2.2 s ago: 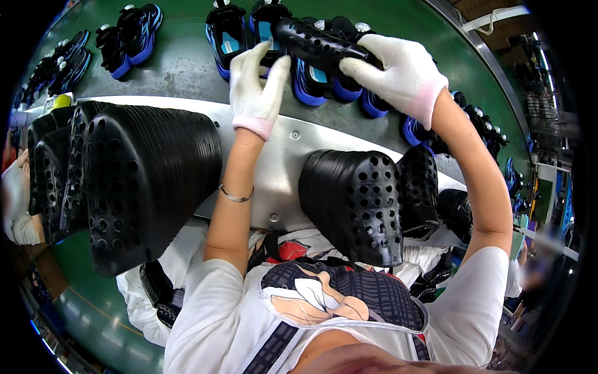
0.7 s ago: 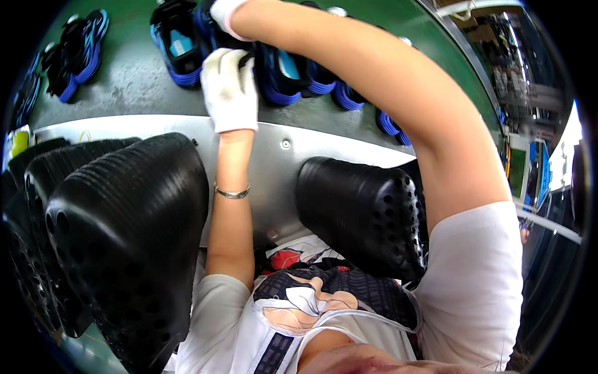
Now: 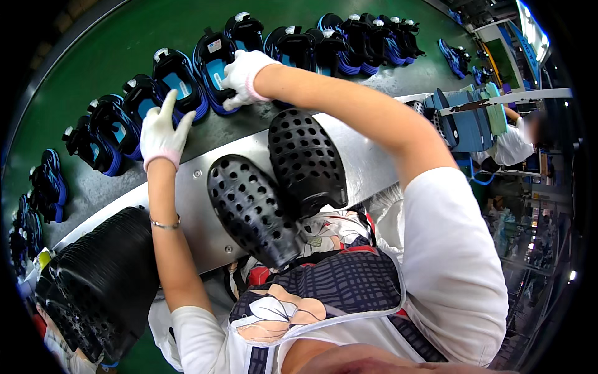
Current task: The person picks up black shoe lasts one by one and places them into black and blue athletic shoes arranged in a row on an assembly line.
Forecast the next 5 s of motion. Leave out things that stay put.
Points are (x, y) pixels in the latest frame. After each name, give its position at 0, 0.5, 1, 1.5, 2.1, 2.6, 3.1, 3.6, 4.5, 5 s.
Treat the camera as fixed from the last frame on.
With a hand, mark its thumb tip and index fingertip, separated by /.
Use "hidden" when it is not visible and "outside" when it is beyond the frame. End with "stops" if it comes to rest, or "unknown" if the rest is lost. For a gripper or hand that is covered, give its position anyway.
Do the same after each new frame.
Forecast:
black perforated shoe last: (250, 208) (250, 208) (250, 208) (250, 208) (171, 110) (207, 88) (194, 84) hidden hidden hidden
black and blue athletic shoe: (147, 103) (182, 87) (184, 98) (184, 98) (184, 98) (184, 98) (172, 96) (163, 100) (155, 101) (130, 107)
black and blue athletic shoe: (179, 83) (219, 72) stops
black and blue athletic shoe: (216, 72) (259, 71) (193, 99) stops
left hand: (185, 114)/(171, 99) (229, 97)/(222, 89) (191, 118)/(183, 100) (183, 139)/(178, 124) (81, 117)/(116, 89) (189, 121)/(186, 112) (208, 120)/(207, 112) (202, 129)/(198, 126) (195, 126)/(187, 127) (161, 127)/(145, 116)
right hand: (227, 107)/(230, 87) (271, 88)/(280, 71) (287, 221)/(261, 181) (274, 225)/(254, 205) (172, 148)/(183, 97) (209, 95)/(226, 78) (186, 92)/(200, 82) (172, 94)/(175, 87) (160, 93)/(163, 88) (250, 100)/(246, 84)

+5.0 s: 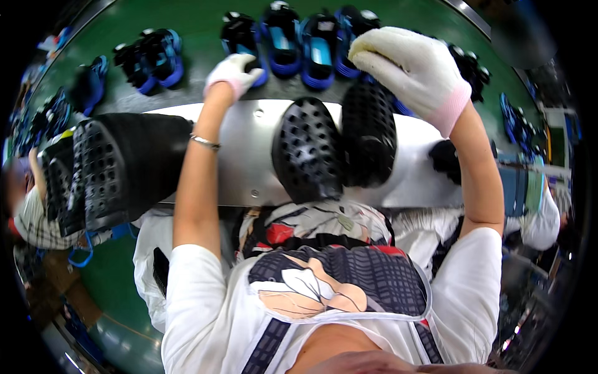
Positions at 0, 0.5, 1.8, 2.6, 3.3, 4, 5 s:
black perforated shoe last: (310, 150) (310, 150) (261, 24) (269, 30) hidden hidden hidden
black and blue athletic shoe: (243, 45) (239, 43) (178, 59) stops
black and blue athletic shoe: (282, 39) (282, 39) hidden (269, 36) (256, 40) hidden (228, 59)
left hand: (265, 69)/(255, 56) (264, 77)/(258, 62) (256, 32)/(279, 19) (284, 64)/(280, 60) (288, 73)/(285, 74) (291, 69)/(289, 62) (246, 81)/(235, 63)
right hand: (363, 61)/(362, 54) (364, 148)/(373, 122) (288, 49)/(315, 42) (285, 28)/(308, 25) (272, 37)/(278, 39) (272, 24)/(279, 19) (342, 224)/(342, 186)

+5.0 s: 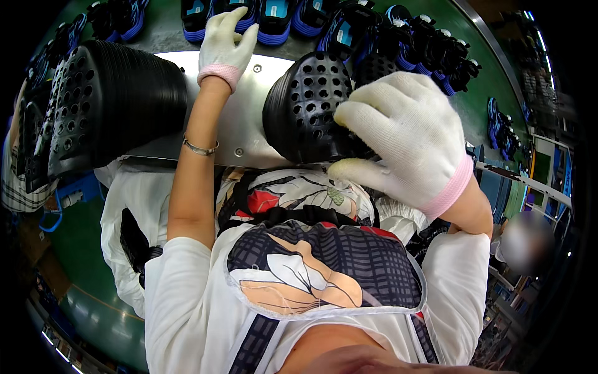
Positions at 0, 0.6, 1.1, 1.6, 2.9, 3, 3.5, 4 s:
black perforated shoe last: (319, 103) (319, 103) (319, 103) hidden (280, 5) (281, 6) outside hidden
black and blue athletic shoe: (235, 13) (216, 1) stops
black and blue athletic shoe: (275, 17) (275, 17) (250, 10) (280, 8) outside (256, 2) (254, 5) (248, 5)
left hand: (254, 27)/(246, 10) (263, 27)/(257, 8) (248, 35)/(237, 27) (283, 28)/(270, 17) (261, 19)/(258, 18) (274, 32)/(269, 28) (280, 34)/(274, 31) (278, 40)/(267, 42)
right hand: (350, 168)/(356, 121) (320, 115)/(331, 96) (234, 118)/(236, 108) (310, 157)/(325, 107) (301, 19)/(327, 23) (301, 14)/(326, 19) (282, 4)/(295, 2) (266, 15)/(267, 11)

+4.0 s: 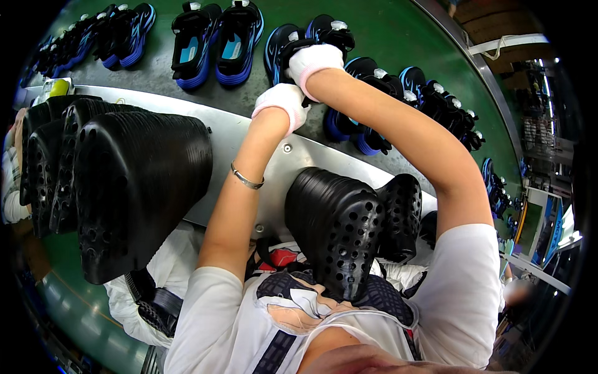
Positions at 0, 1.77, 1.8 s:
left hand: (308, 107)/(295, 105) (316, 105)/(308, 90) (319, 110)/(310, 96)
right hand: (301, 75)/(301, 68) (355, 135)/(357, 113) (359, 133)/(362, 113)

